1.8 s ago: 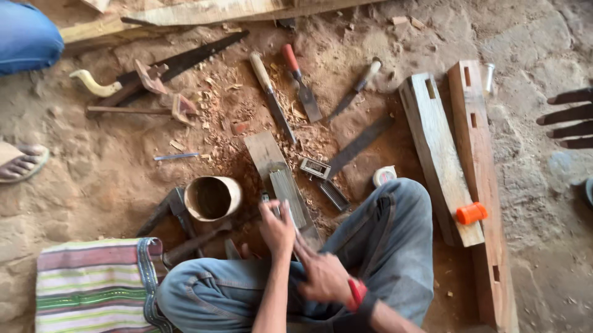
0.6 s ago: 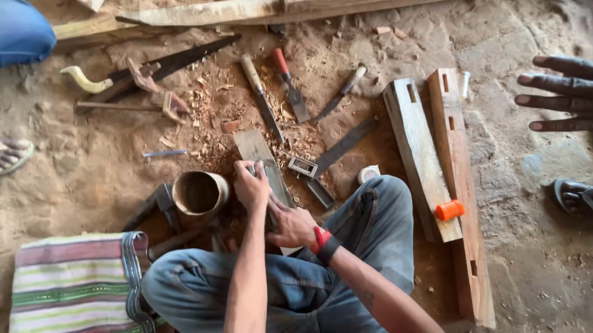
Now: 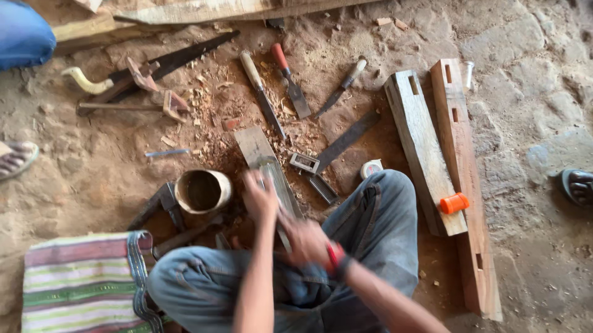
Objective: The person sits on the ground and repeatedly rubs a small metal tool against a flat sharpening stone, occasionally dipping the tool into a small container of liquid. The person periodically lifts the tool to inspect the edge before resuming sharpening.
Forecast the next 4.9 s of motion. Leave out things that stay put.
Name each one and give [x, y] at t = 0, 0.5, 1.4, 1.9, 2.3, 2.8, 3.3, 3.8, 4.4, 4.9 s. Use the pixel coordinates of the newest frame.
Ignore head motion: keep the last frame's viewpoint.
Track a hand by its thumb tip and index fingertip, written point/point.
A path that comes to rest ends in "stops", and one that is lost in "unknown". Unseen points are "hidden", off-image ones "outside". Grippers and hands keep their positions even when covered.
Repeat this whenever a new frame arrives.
metal blade sharpening jig: [267, 184] [268, 186] [256, 170] [259, 177] [254, 169] [254, 168] [253, 168] [253, 168] [266, 200] [268, 207]
left hand: [268, 171]/[258, 175] [268, 174]/[259, 178] [255, 159]/[247, 163] [258, 165]/[248, 169] [255, 162]/[245, 165] [253, 161]/[245, 165] [253, 161]/[244, 165] [253, 160]/[244, 165] [265, 186]/[257, 188] [270, 191]/[260, 194]
right hand: [283, 253]/[275, 204] [275, 255]/[274, 206] [277, 237]/[271, 191] [279, 239]/[272, 195] [282, 233]/[271, 191] [279, 235]/[272, 192] [275, 236]/[269, 193] [275, 233]/[273, 191] [284, 262]/[274, 220] [288, 267]/[279, 221]

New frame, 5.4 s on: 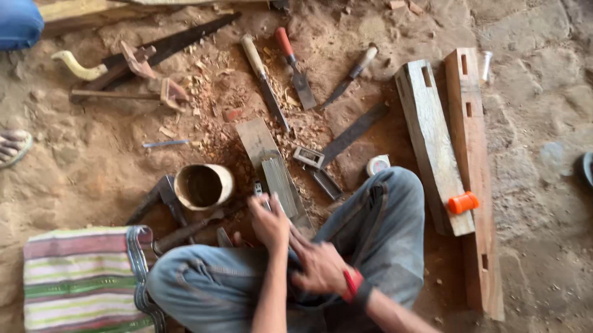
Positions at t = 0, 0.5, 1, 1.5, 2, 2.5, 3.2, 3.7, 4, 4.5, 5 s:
metal blade sharpening jig: [272, 207] [271, 209] [271, 206] [271, 202] [271, 199] [267, 194] [256, 170] [261, 175] [259, 170] [259, 167] [256, 161]
left hand: [271, 185]/[262, 189] [272, 191]/[262, 194] [271, 188]/[260, 190] [272, 186]/[262, 189] [271, 189]/[262, 191] [266, 183]/[257, 184] [257, 158]/[248, 164] [260, 166]/[251, 169] [257, 158]/[247, 161] stops
right hand: [294, 268]/[283, 218] [291, 271]/[283, 222] [289, 266]/[282, 219] [289, 263]/[284, 221] [293, 265]/[283, 221] [293, 262]/[281, 218] [282, 235]/[272, 195] [282, 244]/[273, 201] [283, 236]/[272, 195] [281, 230]/[270, 192] [281, 227]/[270, 193]

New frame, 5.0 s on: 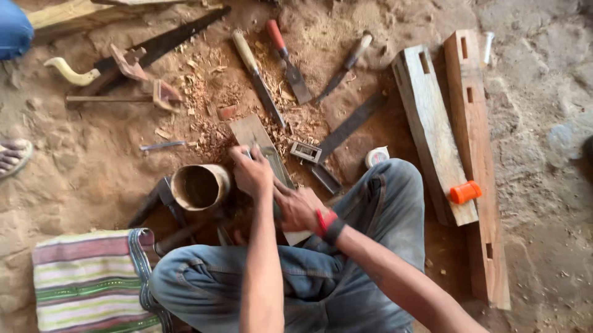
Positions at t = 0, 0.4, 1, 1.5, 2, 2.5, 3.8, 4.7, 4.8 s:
metal blade sharpening jig: [254, 157] [263, 172] [252, 157] [253, 161] [255, 165] [268, 186] [258, 162] [254, 158] [259, 165]
left hand: [257, 151]/[247, 156] [263, 163]/[253, 166] [255, 151]/[246, 155] [249, 152]/[242, 155] [248, 151]/[241, 153] [266, 180]/[260, 184] [255, 157]/[248, 162] stops
right hand: [282, 222]/[269, 189] [293, 236]/[276, 196] [287, 225]/[273, 187] [285, 222]/[273, 185] [281, 218]/[266, 177] [294, 253]/[278, 203] [281, 232]/[273, 186] [276, 229]/[269, 181] [277, 229]/[269, 179]

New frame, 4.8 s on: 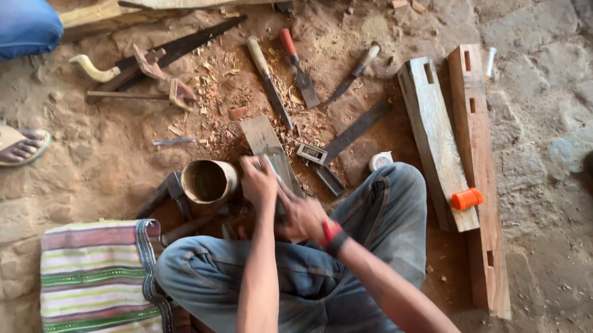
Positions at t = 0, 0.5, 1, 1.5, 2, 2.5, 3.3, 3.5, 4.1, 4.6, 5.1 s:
metal blade sharpening jig: [266, 166] [271, 178] [275, 187] [276, 194] [279, 201] [278, 204] [268, 163] [280, 201] [273, 171] [270, 167] [267, 164]
left hand: [264, 156]/[257, 161] [270, 168]/[263, 173] [272, 175]/[267, 179] [273, 178]/[266, 184] [277, 183]/[270, 186] [277, 185]/[269, 188] [268, 156]/[262, 161] [279, 186]/[272, 190] [269, 162]/[263, 164] [269, 158]/[262, 164] [269, 155]/[262, 162]
right hand: [280, 230]/[275, 180] [294, 241]/[285, 194] [293, 251]/[282, 201] [295, 256]/[283, 205] [295, 258]/[286, 209] [293, 261]/[285, 211] [282, 224]/[277, 179] [296, 262]/[290, 212] [287, 234]/[280, 190] [285, 230]/[278, 186] [283, 225]/[279, 184]

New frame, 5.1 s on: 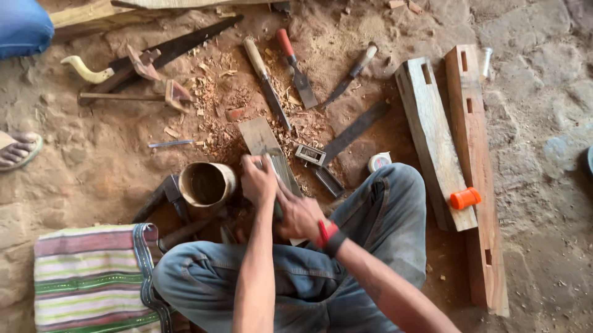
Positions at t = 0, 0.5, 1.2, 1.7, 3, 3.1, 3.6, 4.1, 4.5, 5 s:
metal blade sharpening jig: [265, 166] [260, 164] [277, 204] [279, 208] [266, 175] [278, 207] [277, 206] [275, 199] [277, 209] [276, 203]
left hand: [267, 157]/[259, 163] [262, 156]/[254, 162] [273, 180]/[265, 187] [276, 186]/[268, 193] [265, 169]/[258, 175] [274, 188]/[268, 195] stops
right hand: [282, 227]/[277, 185] [285, 228]/[275, 183] [298, 256]/[282, 206] [300, 257]/[284, 210] [298, 229]/[279, 193] [307, 250]/[288, 215] [301, 251]/[283, 211] [300, 250]/[281, 206] [302, 255]/[285, 212] [300, 252]/[282, 206]

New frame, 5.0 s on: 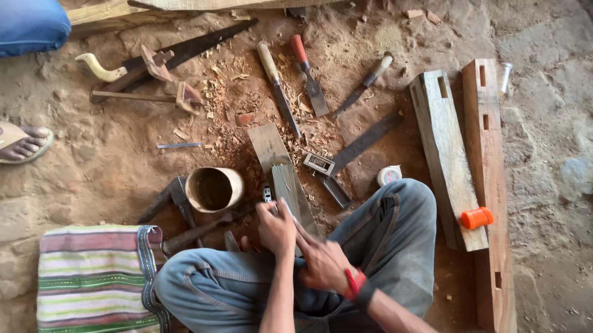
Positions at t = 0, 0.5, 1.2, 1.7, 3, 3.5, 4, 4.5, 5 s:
metal blade sharpening jig: [282, 210] [278, 208] [264, 201] [198, 182] [201, 179] [201, 177] [199, 174] [244, 174] [288, 186]
left hand: [280, 192]/[272, 199] [279, 196]/[271, 202] [243, 184]/[248, 180] [205, 170]/[184, 167] [204, 177]/[183, 167] [199, 176]/[181, 165] [202, 177]/[182, 166] [246, 177]/[226, 163] [289, 188]/[274, 170]
right hand: [304, 262]/[288, 214] [302, 270]/[287, 223] [296, 225]/[298, 174] [301, 212]/[310, 166] [312, 191]/[322, 154] [306, 191]/[322, 153] [308, 191]/[321, 154] [301, 186]/[314, 156] [299, 186]/[308, 161]

